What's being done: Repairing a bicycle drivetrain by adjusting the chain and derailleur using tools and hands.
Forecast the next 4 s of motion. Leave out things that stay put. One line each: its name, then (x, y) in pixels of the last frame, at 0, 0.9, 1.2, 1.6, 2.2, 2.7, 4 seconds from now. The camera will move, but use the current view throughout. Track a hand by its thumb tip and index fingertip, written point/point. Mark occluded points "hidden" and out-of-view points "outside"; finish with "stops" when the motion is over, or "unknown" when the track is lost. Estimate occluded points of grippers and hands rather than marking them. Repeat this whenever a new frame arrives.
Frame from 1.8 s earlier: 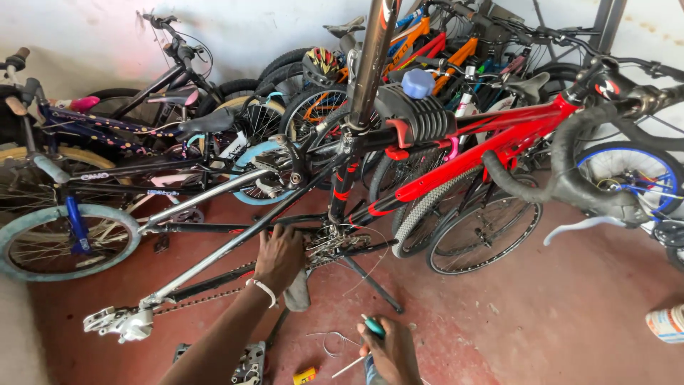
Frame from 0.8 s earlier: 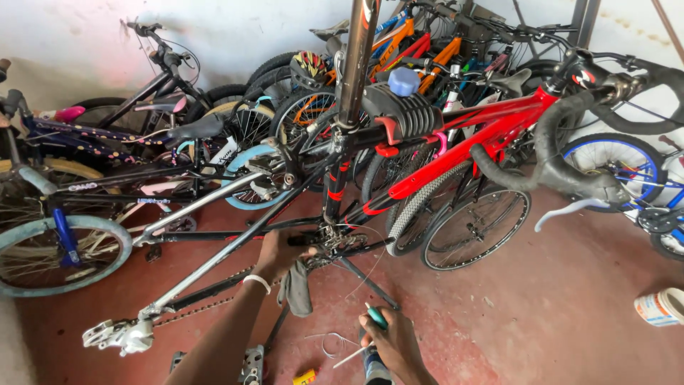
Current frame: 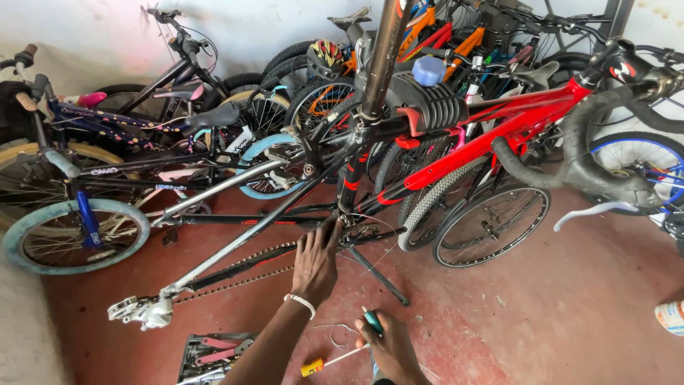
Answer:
teal-handled T wrench: (367, 334) (363, 346) (363, 351) (363, 345) (399, 298) (398, 288) (412, 224)
dark grey rag: (319, 255) (315, 275) (314, 282) (325, 271) (319, 277) (336, 247) (354, 265)
left hand: (328, 255)/(337, 218) (331, 240)/(331, 229) (321, 234)/(321, 225) (339, 243)/(332, 232) (336, 233)/(330, 230) (342, 245)/(343, 232) (339, 236)/(339, 234)
right hand: (359, 325)/(363, 334) (355, 339)/(357, 343) (356, 345)/(357, 344) (356, 341)/(358, 338) (394, 292)/(391, 295) (394, 294)/(395, 281) (406, 219)/(404, 216)

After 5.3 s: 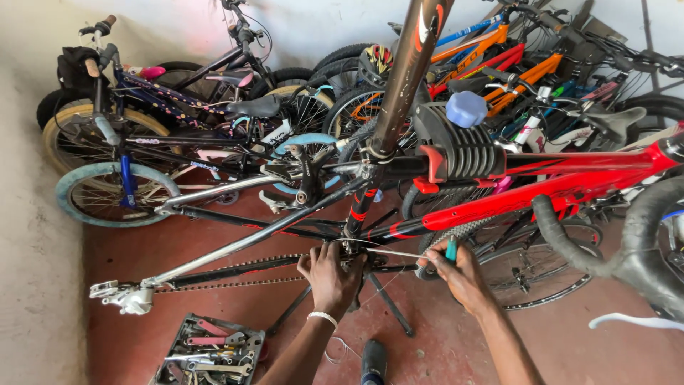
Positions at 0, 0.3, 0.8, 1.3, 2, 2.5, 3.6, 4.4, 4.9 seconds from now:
teal-handled T wrench: (433, 255) (432, 250) (385, 245) (432, 252) (430, 244) (454, 234) (403, 328) (391, 332) (392, 311)
dark grey rag: (353, 287) (354, 287) (352, 285) (352, 285) (351, 287) (351, 277) (331, 259) (325, 258) (292, 293)
left hand: (366, 259)/(346, 250) (364, 259)/(347, 250) (350, 261)/(347, 253) (354, 261)/(346, 252) (348, 263)/(345, 252) (372, 270)/(356, 277) (329, 264)/(332, 258) (315, 264)/(319, 252) (320, 255)/(327, 238)
right hand: (429, 253)/(430, 254) (428, 249)/(428, 253) (375, 247)/(380, 245) (429, 249)/(430, 252) (428, 242)/(428, 244) (453, 234)/(451, 235) (413, 321)/(411, 324) (392, 326)/(392, 324) (393, 313)/(394, 297)

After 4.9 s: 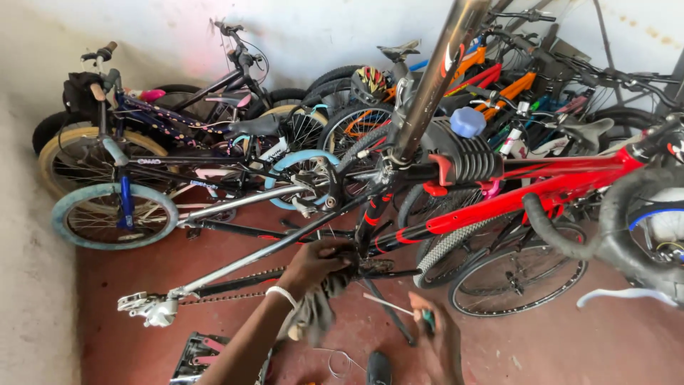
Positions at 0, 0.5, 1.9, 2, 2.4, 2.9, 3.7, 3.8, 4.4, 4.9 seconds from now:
teal-handled T wrench: (413, 313) (387, 305) (385, 267) (399, 265) (387, 275) (386, 271) (421, 265) (399, 271) (380, 290) (397, 297)
dark grey rag: (318, 302) (334, 313) (328, 287) (335, 283) (339, 281) (335, 289) (341, 285) (338, 290) (339, 299) (344, 280)
left hand: (343, 263)/(348, 247) (352, 296)/(359, 271) (324, 241)/(333, 232) (339, 259)/(343, 254) (348, 244)/(344, 251) (336, 246)/(334, 252) (341, 258)/(346, 254) (341, 248)/(341, 254) (342, 249)/(344, 254) (328, 263)/(332, 255)
right hand: (414, 315)/(412, 300) (378, 269)/(377, 284) (386, 256)/(384, 254) (399, 256)/(398, 254) (389, 263)/(386, 261) (389, 257)/(386, 256) (415, 254)/(417, 249) (398, 263)/(399, 257) (385, 273)/(386, 266) (392, 291)/(386, 272)

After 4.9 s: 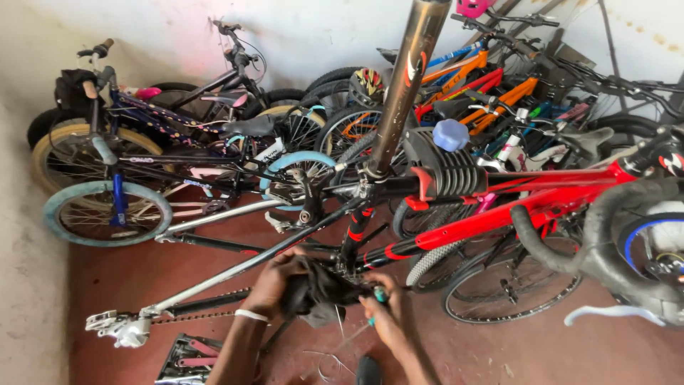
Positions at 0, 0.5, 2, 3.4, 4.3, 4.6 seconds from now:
teal-handled T wrench: (374, 312) (360, 332) (377, 329) (407, 278) (344, 236) (355, 238)
dark grey rag: (321, 292) (296, 324) (339, 292) (330, 270) (337, 288) (340, 283)
left hand: (305, 274)/(310, 266) (322, 293)/(325, 283) (330, 257)/(326, 257) (335, 253)/(335, 253) (341, 256)/(343, 255) (336, 252)/(341, 254)
right hand: (369, 306)/(365, 285) (344, 315)/(340, 306) (372, 284)/(367, 302) (415, 279)/(410, 272) (347, 247)/(352, 238) (355, 249)/(358, 238)

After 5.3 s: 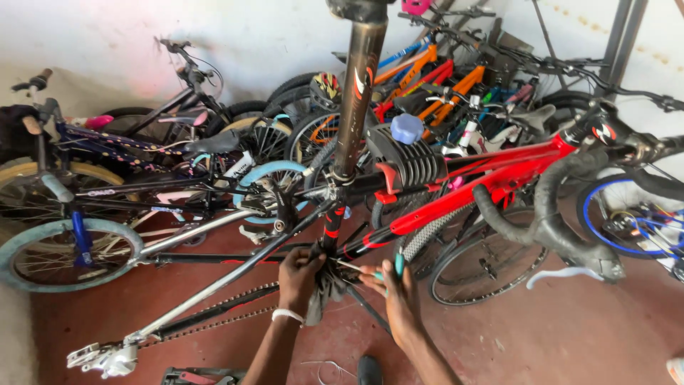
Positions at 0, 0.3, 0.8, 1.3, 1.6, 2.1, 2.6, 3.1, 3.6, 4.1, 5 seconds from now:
teal-handled T wrench: (385, 272) (383, 280) (389, 212) (290, 179) (285, 187) (284, 205) (293, 206) stops
dark grey rag: (324, 289) (326, 296) (299, 292) (306, 360) (312, 378) (310, 331) (328, 317) (455, 166) (419, 170) stops
thin steel gear cable: hidden hidden hidden (318, 296) (318, 296) (318, 296) (318, 296) (318, 296) (333, 283) (313, 269) (318, 271)
left hand: (320, 258)/(316, 257) (303, 267)/(303, 276) (265, 282)/(271, 290) (293, 326)/(295, 348) (303, 352)/(307, 375) (300, 304)/(304, 309) (310, 285)/(325, 281) (372, 295)/(372, 289) (299, 278)/(305, 266) (302, 269)/(309, 263) (319, 277)/(315, 267)
right hand: (387, 263)/(378, 264) (394, 270)/(380, 268) (387, 215)/(383, 166) (279, 197)/(291, 192) (271, 203)/(277, 186) (278, 233)/(287, 197) (347, 311)/(335, 307) (485, 120)/(475, 129) (348, 278)/(349, 277) (322, 267)/(313, 269) (328, 267)/(321, 274)

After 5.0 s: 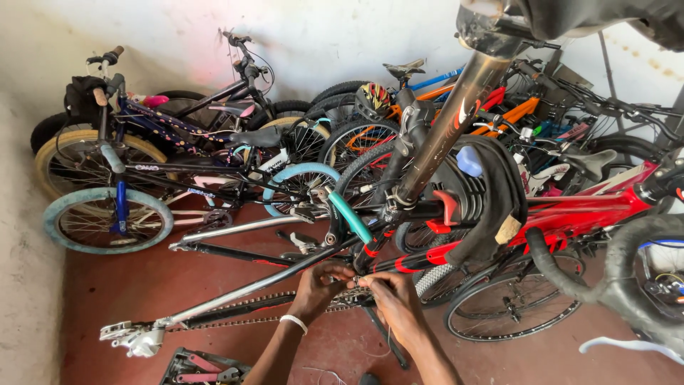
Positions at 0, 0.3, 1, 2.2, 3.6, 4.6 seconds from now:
teal-handled T wrench: (349, 217) (349, 217) (349, 217) (349, 217) (362, 201) (332, 300)
thin steel gear cable: (356, 282) (358, 287) (381, 293) (362, 303) (364, 321) (360, 325)
left hand: (355, 287)/(351, 276) (354, 285)/(351, 278) (347, 291)/(362, 295) (348, 286)/(362, 289) (362, 231)/(351, 209) (320, 285)/(330, 287)
right hand: (369, 281)/(360, 286) (367, 296)/(359, 295) (391, 274)/(390, 291) (391, 280)/(382, 299) (374, 278)/(368, 300) (371, 280)/(366, 304)

